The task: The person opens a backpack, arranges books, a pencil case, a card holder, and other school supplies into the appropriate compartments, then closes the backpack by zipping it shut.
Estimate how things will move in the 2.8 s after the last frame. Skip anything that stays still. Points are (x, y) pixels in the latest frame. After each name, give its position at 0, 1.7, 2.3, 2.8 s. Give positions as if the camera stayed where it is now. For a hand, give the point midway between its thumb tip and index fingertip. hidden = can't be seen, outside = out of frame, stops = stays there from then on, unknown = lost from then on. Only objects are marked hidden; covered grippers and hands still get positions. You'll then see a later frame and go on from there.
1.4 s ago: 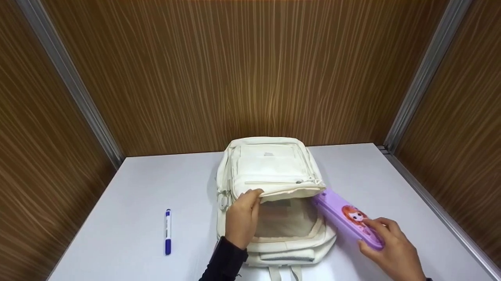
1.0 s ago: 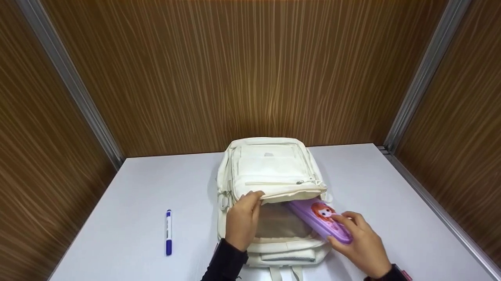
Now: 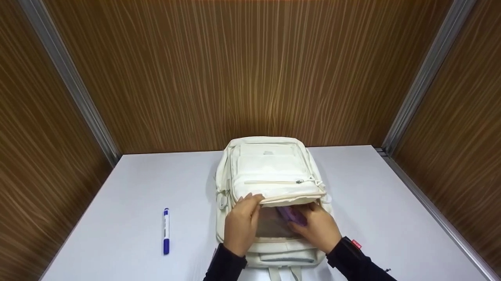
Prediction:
left hand: (266, 198) (265, 200) (268, 228) (259, 213)

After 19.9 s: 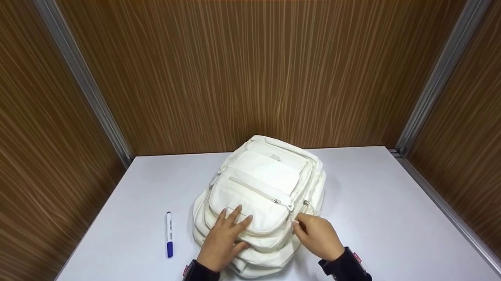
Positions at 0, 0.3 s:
right hand: (301, 225) (295, 233)

